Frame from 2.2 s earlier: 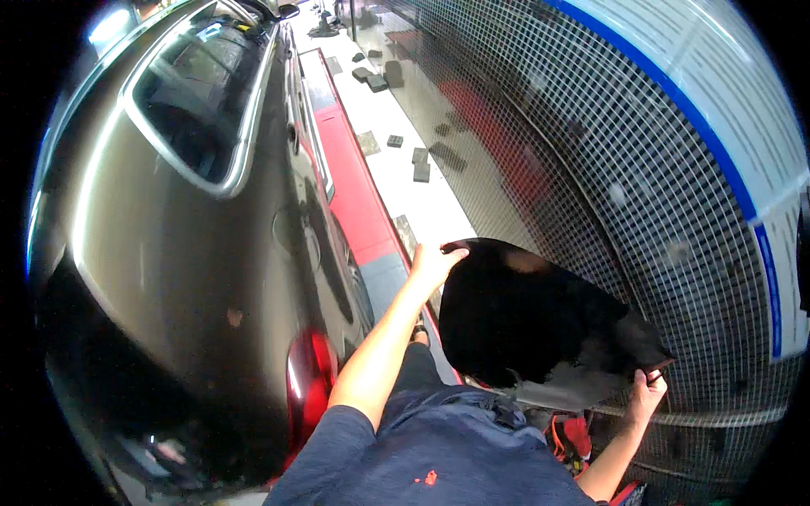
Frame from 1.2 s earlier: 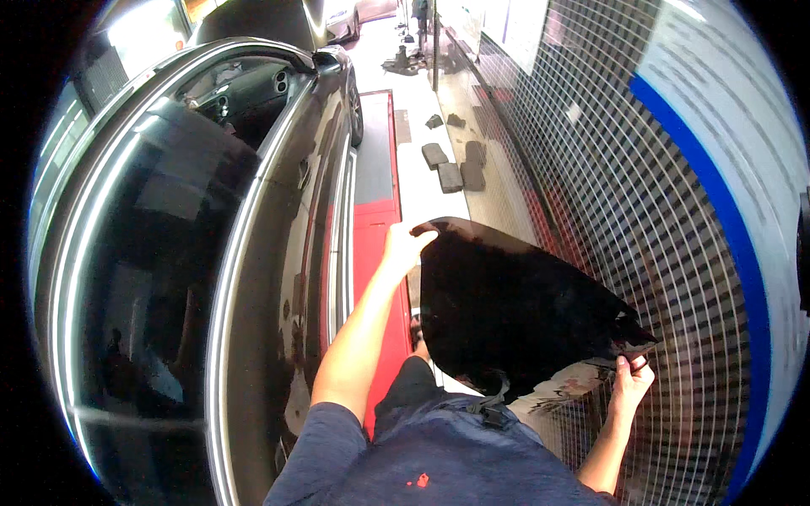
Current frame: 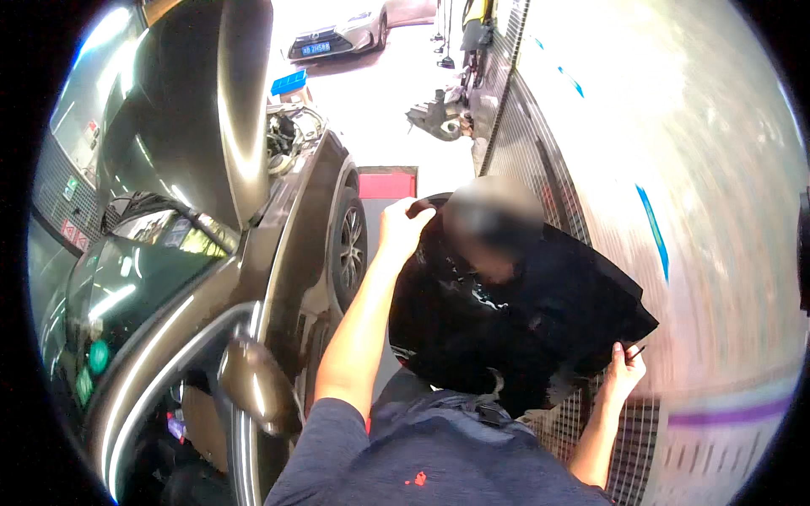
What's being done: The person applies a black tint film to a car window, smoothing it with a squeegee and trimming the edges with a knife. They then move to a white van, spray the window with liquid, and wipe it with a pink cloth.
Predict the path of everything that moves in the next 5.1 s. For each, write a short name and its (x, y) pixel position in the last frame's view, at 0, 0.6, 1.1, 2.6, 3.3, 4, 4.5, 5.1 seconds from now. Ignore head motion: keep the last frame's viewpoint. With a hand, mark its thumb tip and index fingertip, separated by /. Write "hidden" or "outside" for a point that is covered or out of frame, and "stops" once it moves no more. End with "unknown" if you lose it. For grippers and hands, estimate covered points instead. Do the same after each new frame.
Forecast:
black tint film sheet: (519, 307) (455, 87) (412, 47) (338, 4) (303, 17) (268, 35) (251, 41) (232, 50)
slim utility knife: (635, 353) (553, 105) (485, 37) (405, 45) (327, 19) (312, 33) (269, 34) (277, 47)
left hand: (429, 210)/(424, 206) (409, 55)/(405, 55) (380, 31)/(378, 32) (329, 2)/(328, 2) (291, 18)/(289, 18) (258, 35)/(256, 35) (242, 42)/(241, 42) (223, 52)/(222, 52)
right hand: (618, 342)/(617, 348) (539, 105)/(539, 108) (477, 40)/(478, 44) (402, 45)/(402, 45) (330, 19)/(327, 21) (314, 33)/(312, 34) (272, 34)/(270, 35) (276, 48)/(276, 48)

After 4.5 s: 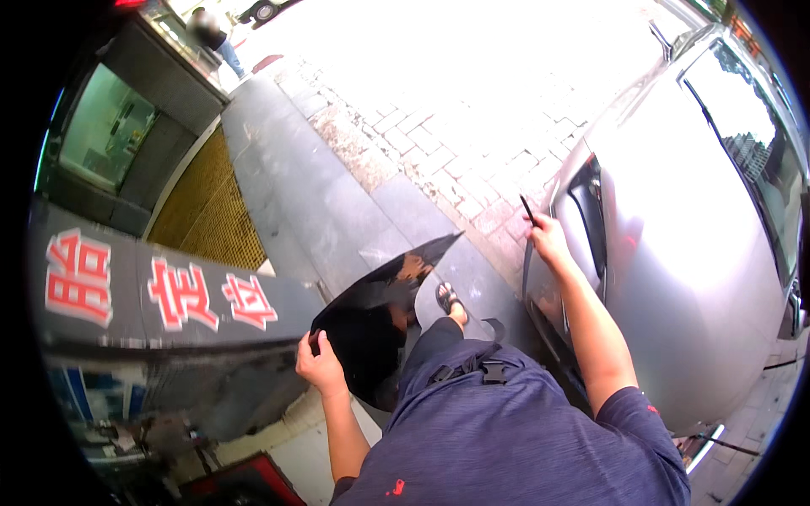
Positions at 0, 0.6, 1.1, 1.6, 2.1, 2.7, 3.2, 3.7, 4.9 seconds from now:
black tint film sheet: (377, 323) (350, 131) (349, 51) (339, 17) outside outside outside outside outside
slim utility knife: (528, 211) (535, 199) (463, 28) outside outside (415, 6) outside hidden outside
left hand: (320, 331)/(311, 331) (314, 122)/(309, 121) (327, 49)/(326, 47) (322, 17)/(321, 15) (322, 0)/outside outside outside outside outside
right hand: (536, 234)/(527, 222) (531, 201)/(529, 204) (464, 33)/(464, 33) (463, 75)/(466, 77) outside (410, 6)/(413, 8) outside outside outside

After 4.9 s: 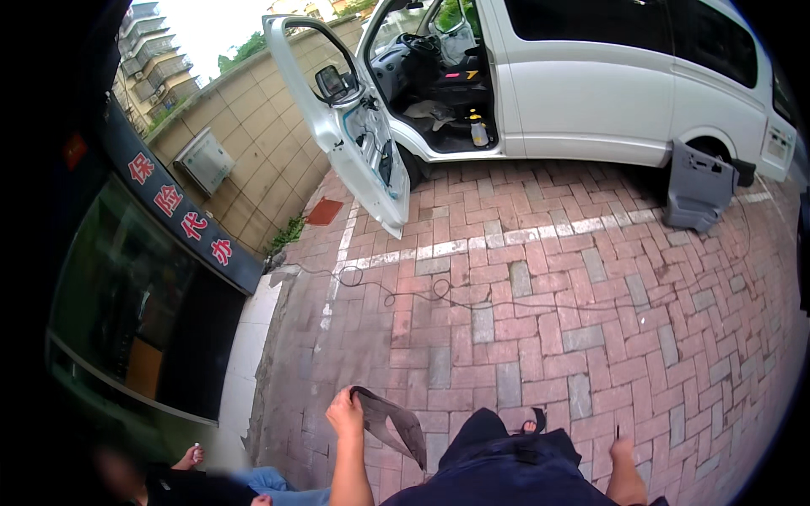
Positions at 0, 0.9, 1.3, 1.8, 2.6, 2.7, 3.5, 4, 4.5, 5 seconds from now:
black tint film sheet: (392, 424) (433, 119) (419, 79) (432, 77) (450, 88) (450, 90) (469, 98) (469, 108) (464, 103) (462, 93)
slim utility knife: (618, 434) (501, 189) (470, 126) (472, 85) (485, 83) (486, 84) (497, 89) (495, 86) (457, 114) (449, 117)
left hand: (355, 393)/(351, 389) (413, 100)/(408, 97) (407, 41)/(402, 36) (401, 37)/(396, 34) (427, 63)/(423, 63) (430, 64)/(426, 64) (460, 82)/(454, 74) (451, 116)/(446, 110) (444, 121)/(441, 124) (449, 100)/(449, 101)
right hand: (615, 442)/(616, 444) (498, 196)/(497, 192) (461, 132)/(468, 123) (464, 84)/(469, 83) (480, 88)/(483, 87) (482, 88)/(485, 87) (496, 91)/(498, 92) (495, 88)/(497, 89) (458, 115)/(459, 117) (452, 116)/(453, 117)

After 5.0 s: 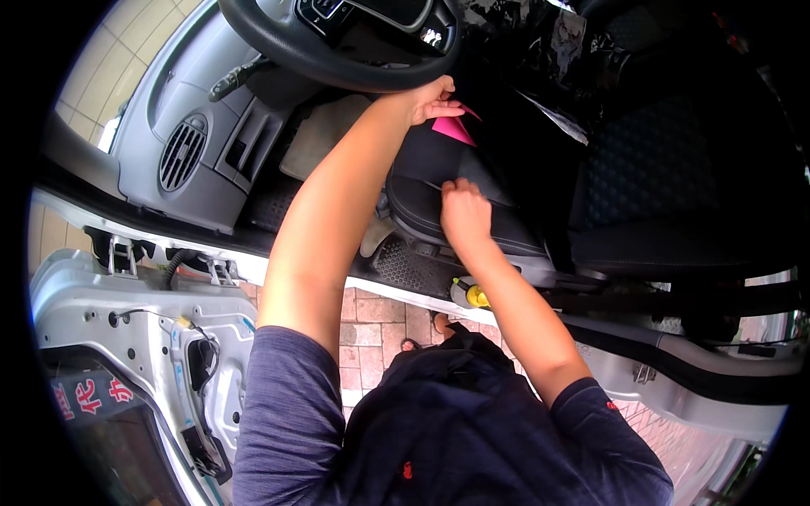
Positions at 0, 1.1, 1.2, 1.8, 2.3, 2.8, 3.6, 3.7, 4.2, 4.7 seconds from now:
black tint film sheet: (532, 114) (416, 160) stops
pink squeegee card: (453, 129) (387, 274) (393, 325) (376, 436) (387, 465) (402, 492) outside outside outside (423, 496)
yellow-topped pump sprayer: (471, 295) (471, 295) (471, 295) (471, 295) (386, 352) hidden outside outside (419, 354) (432, 274)
left hand: (454, 86)/(450, 88) (417, 182)/(395, 164) (400, 285)/(390, 263) (356, 421)/(367, 424) (362, 457)/(375, 455) (381, 490)/(389, 486) outside outside (385, 500)/(394, 501) (406, 488)/(410, 485)
right hand: (451, 197)/(452, 196) (394, 299)/(390, 259) (402, 344)/(392, 307) (504, 292)/(505, 283) (374, 328)/(395, 333) unknown

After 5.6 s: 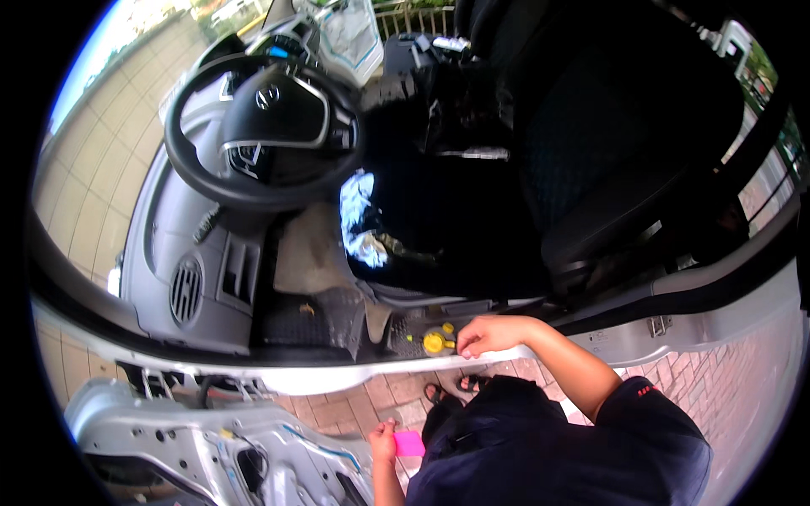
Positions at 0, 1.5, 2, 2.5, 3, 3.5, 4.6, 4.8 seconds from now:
black tint film sheet: (443, 190) (446, 187) (391, 218) (431, 207) (425, 228) (420, 219) stops
pink squeegee card: (408, 444) (369, 317) (299, 343) (356, 331) (389, 356) (421, 473) outside outside
left hand: (391, 420)/(398, 425) (360, 283)/(357, 293) (290, 316)/(292, 319) (340, 303)/(342, 309) (357, 337)/(361, 335) (392, 471)/(394, 463) outside outside
right hand: (465, 357)/(462, 354) (489, 80)/(477, 62) (397, 64)/(392, 53) (433, 53)/(426, 46) (457, 104)/(451, 89) (128, 310)/(102, 266) unknown

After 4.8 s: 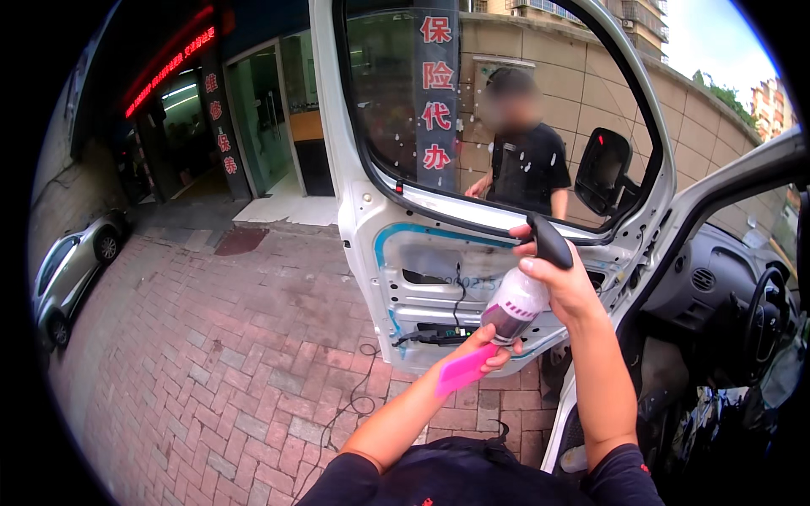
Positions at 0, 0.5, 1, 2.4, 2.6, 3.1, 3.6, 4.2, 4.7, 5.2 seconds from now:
pink squeegee card: (464, 369) (396, 389) (349, 422) (362, 409) (368, 410) (370, 409) (408, 401) (461, 391) (578, 343) (584, 304)
white spray bottle with black trigger: (523, 288) (578, 222) (613, 291) (549, 244) (540, 286) (596, 322) (585, 398) (643, 391) (633, 396) (633, 396)
left hand: (486, 322)/(521, 337) (414, 349)/(436, 353) (355, 394)/(372, 399) (374, 384)/(387, 392) (380, 383)/(394, 390) (386, 386)/(399, 395) (428, 385)/(438, 398) (468, 369)/(472, 387) (571, 335)/(568, 336) (582, 283)/(584, 290)
right hand: (523, 266)/(519, 238) (583, 180)/(587, 177) (618, 257)/(624, 254) (540, 221)/(553, 213) (521, 278)/(530, 256) (584, 313)/(590, 306) (562, 398)/(575, 400) (636, 397)/(651, 401) (584, 363)/(582, 352) (582, 295)/(576, 272)

